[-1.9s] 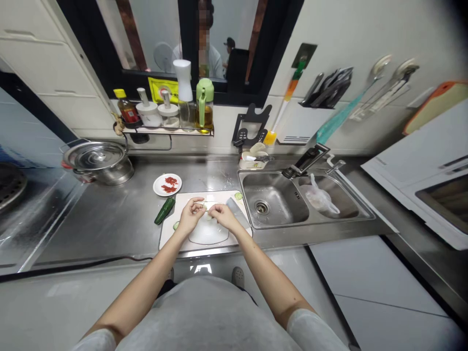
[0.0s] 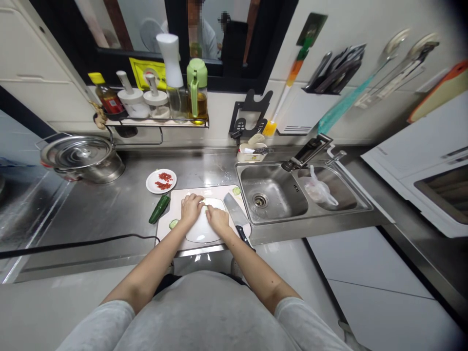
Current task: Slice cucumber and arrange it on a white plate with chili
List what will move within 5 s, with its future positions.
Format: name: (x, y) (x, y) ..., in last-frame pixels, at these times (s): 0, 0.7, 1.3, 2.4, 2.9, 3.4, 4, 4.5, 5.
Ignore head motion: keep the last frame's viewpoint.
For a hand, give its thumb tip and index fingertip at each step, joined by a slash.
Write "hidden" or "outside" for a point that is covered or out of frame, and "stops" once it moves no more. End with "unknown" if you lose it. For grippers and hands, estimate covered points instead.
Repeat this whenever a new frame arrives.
thin cucumber slice: hidden hidden hidden (176, 224) (184, 222) (189, 225) (189, 230) (192, 228) (196, 229)
left hand: (203, 202)/(204, 199) (204, 202)/(204, 200) (168, 225)/(168, 222) (172, 227)/(175, 223) (182, 222)/(181, 217) (188, 224)/(186, 215) (188, 227)/(188, 218) (187, 226)/(190, 221) (189, 222)/(193, 220)
right hand: (207, 210)/(208, 208) (207, 210)/(209, 207) (233, 220)/(230, 219) (220, 224)/(218, 223) (202, 221)/(199, 215) (191, 220)/(192, 221) (191, 223)/(191, 224) (191, 222)/(193, 225) (195, 221)/(198, 223)

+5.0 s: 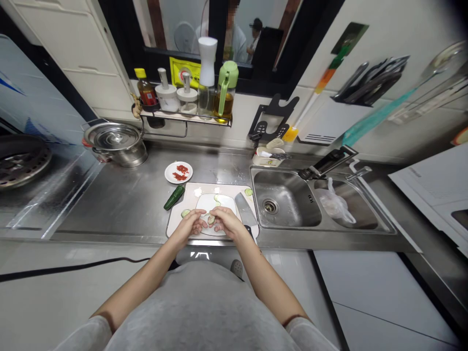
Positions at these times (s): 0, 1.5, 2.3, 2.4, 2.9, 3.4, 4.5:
thin cucumber slice: (209, 219) (217, 202) stops
thin cucumber slice: hidden hidden hidden hidden hidden (187, 212) (206, 205)
left hand: (203, 212)/(206, 212) (211, 201)/(213, 199) (215, 198)/(214, 199) (216, 198)/(214, 199) (203, 201)/(202, 202) (189, 213)/(187, 210) (208, 206)/(206, 204)
right hand: (209, 212)/(211, 215) (221, 196)/(220, 197) (225, 200)/(227, 199) (225, 200)/(228, 200) (229, 202)/(229, 204) (221, 205)/(220, 208) (208, 206)/(207, 208)

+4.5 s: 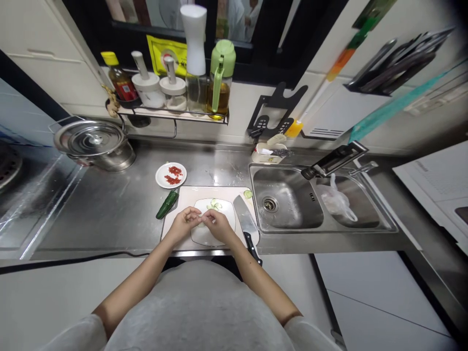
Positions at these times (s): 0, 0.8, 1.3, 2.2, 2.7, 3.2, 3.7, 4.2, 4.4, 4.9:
thin cucumber slice: (201, 216) (213, 221) (215, 220) (216, 231) (225, 228) (229, 219) (228, 220) (227, 221) (227, 221) (223, 221)
left hand: (203, 218)/(200, 214) (213, 220)/(210, 219) (214, 217)/(211, 217) (210, 224)/(213, 222) (220, 224)/(222, 222) (224, 216)/(226, 214) (225, 217)/(226, 215) (225, 218)/(226, 216) (225, 218)/(226, 215) (183, 215)/(183, 211)
right hand: (203, 217)/(202, 219) (213, 217)/(214, 221) (215, 213)/(217, 218) (214, 222)/(215, 226) (224, 225)/(226, 231) (230, 222)/(229, 221) (229, 225)/(228, 222) (229, 226)/(228, 222) (229, 226)/(228, 222) (243, 224)/(240, 219)

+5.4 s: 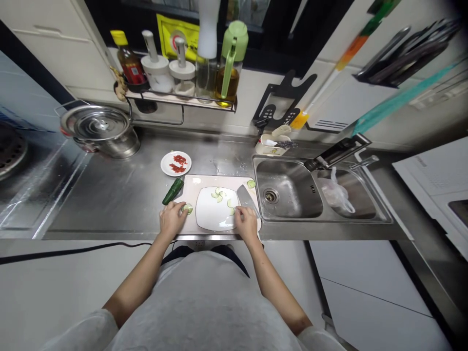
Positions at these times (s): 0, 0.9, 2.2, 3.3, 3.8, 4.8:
thin cucumber slice: (187, 208) (199, 206) (208, 214) (211, 218) (216, 217) (230, 209)
left hand: (187, 209)/(185, 204) (199, 211)/(199, 203) (208, 212)/(209, 203) (209, 217)/(214, 205) (215, 216)/(216, 209) (228, 209)/(227, 207)
right hand: (238, 211)/(235, 208) (202, 209)/(201, 205) (208, 209)/(212, 213) (211, 214)/(214, 216) (216, 217)/(221, 220) unknown

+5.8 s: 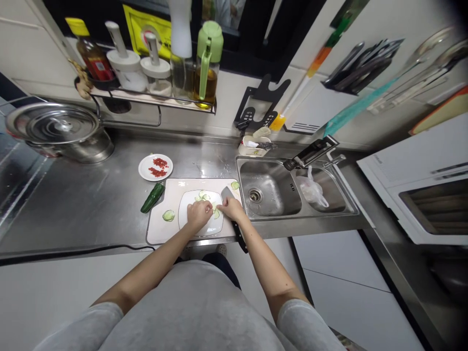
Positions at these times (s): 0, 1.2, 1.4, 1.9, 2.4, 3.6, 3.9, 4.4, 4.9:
left hand: (211, 209)/(212, 209) (214, 206)/(213, 208) (214, 208)/(212, 209) (212, 209)/(210, 209) (210, 210)/(208, 209) (172, 221)/(171, 221) (160, 217)/(159, 216) (164, 216)/(162, 212) (168, 215)/(168, 210)
right hand: (218, 207)/(223, 205) (220, 212)/(224, 213) (219, 214)/(224, 215) (219, 214)/(223, 216) (217, 209)/(221, 210) (226, 211)/(229, 213) (225, 207)/(227, 210) (225, 211)/(226, 215) (206, 215)/(207, 217)

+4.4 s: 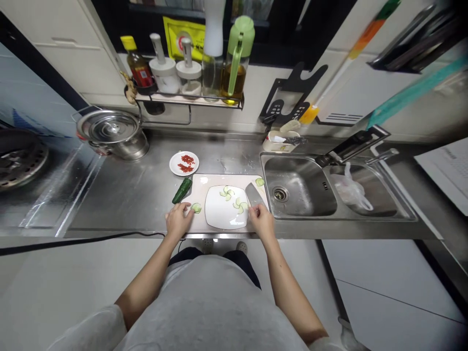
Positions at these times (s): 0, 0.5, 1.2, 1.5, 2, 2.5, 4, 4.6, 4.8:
thin cucumber slice: (196, 208) (196, 208) (198, 208) (197, 208) (197, 205) (197, 204) (218, 206) (221, 213) (222, 218)
left hand: (192, 209)/(190, 205) (196, 209)/(195, 204) (196, 207)/(197, 206) (194, 205)/(196, 204) (193, 201)/(198, 201) (193, 203)/(197, 199) (219, 205)/(217, 199) (220, 206)/(219, 199) (221, 210)/(223, 204)
right hand: (251, 207)/(251, 211) (232, 210)/(232, 212) (220, 212)/(220, 214) (217, 210)/(218, 212) (209, 205)/(208, 200) (201, 204)/(199, 203) (222, 209)/(221, 209) (225, 213)/(225, 215) (227, 216)/(227, 220)

